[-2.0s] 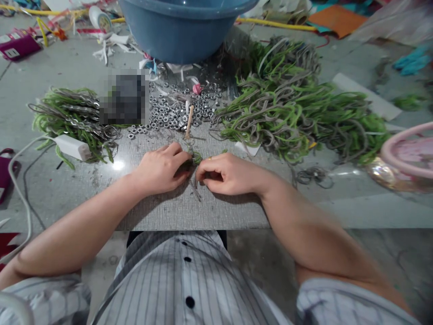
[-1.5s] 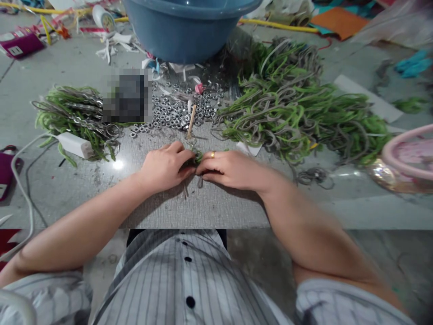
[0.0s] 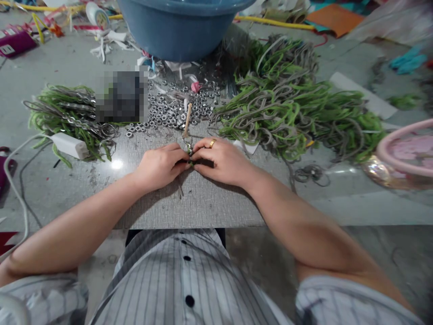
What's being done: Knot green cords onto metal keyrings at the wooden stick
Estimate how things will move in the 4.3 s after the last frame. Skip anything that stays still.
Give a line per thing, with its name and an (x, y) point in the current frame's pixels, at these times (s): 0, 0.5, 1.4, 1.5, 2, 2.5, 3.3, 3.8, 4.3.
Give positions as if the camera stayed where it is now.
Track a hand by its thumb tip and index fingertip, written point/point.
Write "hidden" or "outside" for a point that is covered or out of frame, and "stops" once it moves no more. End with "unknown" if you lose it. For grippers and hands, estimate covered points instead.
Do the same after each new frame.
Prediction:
right hand: (194, 165)/(191, 164) (192, 163)/(194, 164) (196, 159)/(195, 163) (195, 159)/(195, 163) (196, 156)/(195, 160) (199, 158)/(193, 159) (195, 159)/(194, 162) (195, 155)/(192, 159) (197, 157)/(193, 152)

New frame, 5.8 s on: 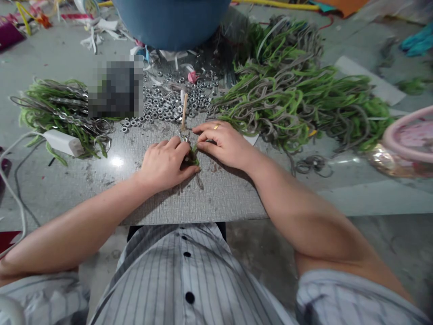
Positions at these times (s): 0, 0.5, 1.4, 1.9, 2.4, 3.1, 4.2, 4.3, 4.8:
left hand: (195, 168)/(184, 154) (195, 169)/(185, 154) (172, 158)/(183, 152) (172, 157)/(182, 154) (176, 161)/(186, 160) (177, 160)/(188, 159) (174, 158)/(185, 159) (176, 155)/(185, 157) (185, 154)/(185, 155)
right hand: (196, 144)/(195, 149) (203, 132)/(203, 138) (194, 159)/(189, 161) (186, 165)/(192, 161) (192, 162)/(190, 160) (189, 169)/(190, 164) (192, 175)/(190, 179) (193, 165)/(190, 168) (192, 155)/(191, 157)

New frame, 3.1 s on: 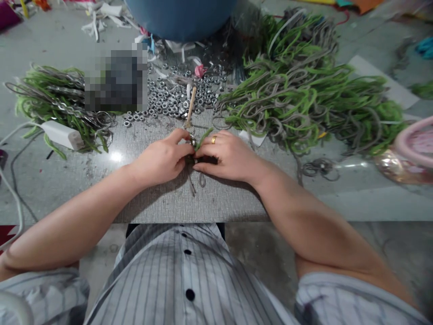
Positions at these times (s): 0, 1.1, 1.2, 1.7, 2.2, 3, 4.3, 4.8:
left hand: (181, 157)/(191, 157) (177, 155)/(189, 156) (179, 152)/(188, 154) (189, 152)/(190, 152) (184, 149)/(187, 152) (189, 162)/(189, 159) (185, 153)/(187, 160) (184, 152)/(187, 157)
right hand: (192, 167)/(193, 161) (196, 173)/(193, 178) (197, 163)/(194, 166) (197, 152)/(195, 155) (198, 152)/(198, 154) (195, 161)/(195, 159) (194, 165)/(192, 164) (195, 167)/(191, 169)

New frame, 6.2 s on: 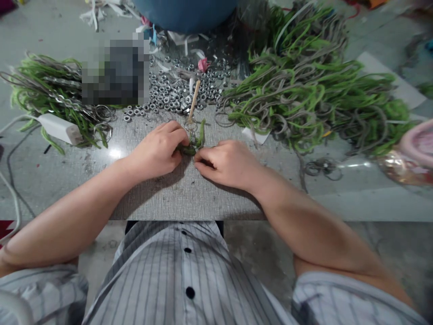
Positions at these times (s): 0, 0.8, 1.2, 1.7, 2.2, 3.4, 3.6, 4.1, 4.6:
left hand: (173, 151)/(185, 148) (175, 133)/(175, 139) (189, 148)/(194, 125) (193, 164)/(195, 125) (196, 168)/(190, 126) (194, 163)/(182, 121) (192, 161)/(189, 121) (191, 153)/(186, 121) (193, 162)/(187, 123)
right hand: (197, 162)/(197, 166) (201, 179)/(204, 186) (201, 148)/(196, 153) (195, 153)/(189, 133) (192, 157)/(196, 125) (200, 143)/(194, 118) (196, 150)/(186, 129) (193, 157)/(194, 112) (190, 163)/(200, 124)

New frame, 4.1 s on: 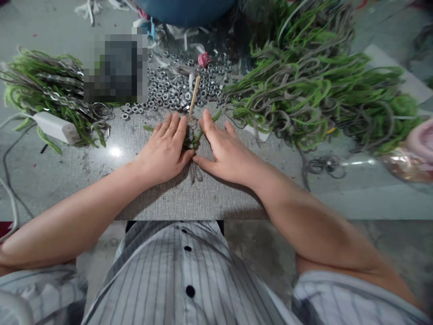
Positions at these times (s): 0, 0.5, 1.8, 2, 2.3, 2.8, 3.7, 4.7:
left hand: (191, 152)/(186, 118) (192, 160)/(186, 120) (179, 142)/(181, 146) (174, 145)/(175, 147) (169, 146)/(175, 142) (168, 146)/(179, 140) (175, 155)/(188, 142) (188, 152)/(180, 146)
right hand: (193, 155)/(193, 109) (189, 162)/(200, 122) (201, 140)/(194, 144) (202, 142)/(198, 146) (209, 141)/(206, 146) (215, 141)/(208, 144) (208, 150)/(195, 151) (200, 150)/(199, 149)

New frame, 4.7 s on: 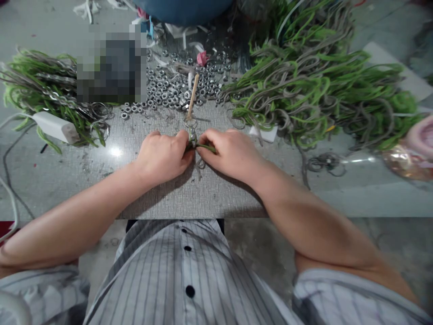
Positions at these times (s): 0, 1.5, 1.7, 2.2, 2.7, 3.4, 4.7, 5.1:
green and gray cord keychain with metal clasp: (193, 144) (192, 141) (192, 141) (192, 145) (188, 150) (188, 140) (186, 139) (183, 142)
left hand: (187, 151)/(180, 145) (173, 148)/(183, 143) (176, 145)/(180, 141) (178, 149)/(173, 148) (180, 155)/(171, 156) (155, 140)/(172, 139) (149, 113)/(163, 120) (162, 126)/(171, 133)
right hand: (200, 149)/(199, 148) (207, 145)/(192, 143) (202, 145)/(195, 143) (201, 153)/(204, 156) (194, 158)/(201, 160) (209, 124)/(208, 124) (201, 126)/(195, 118) (186, 154)/(180, 141)

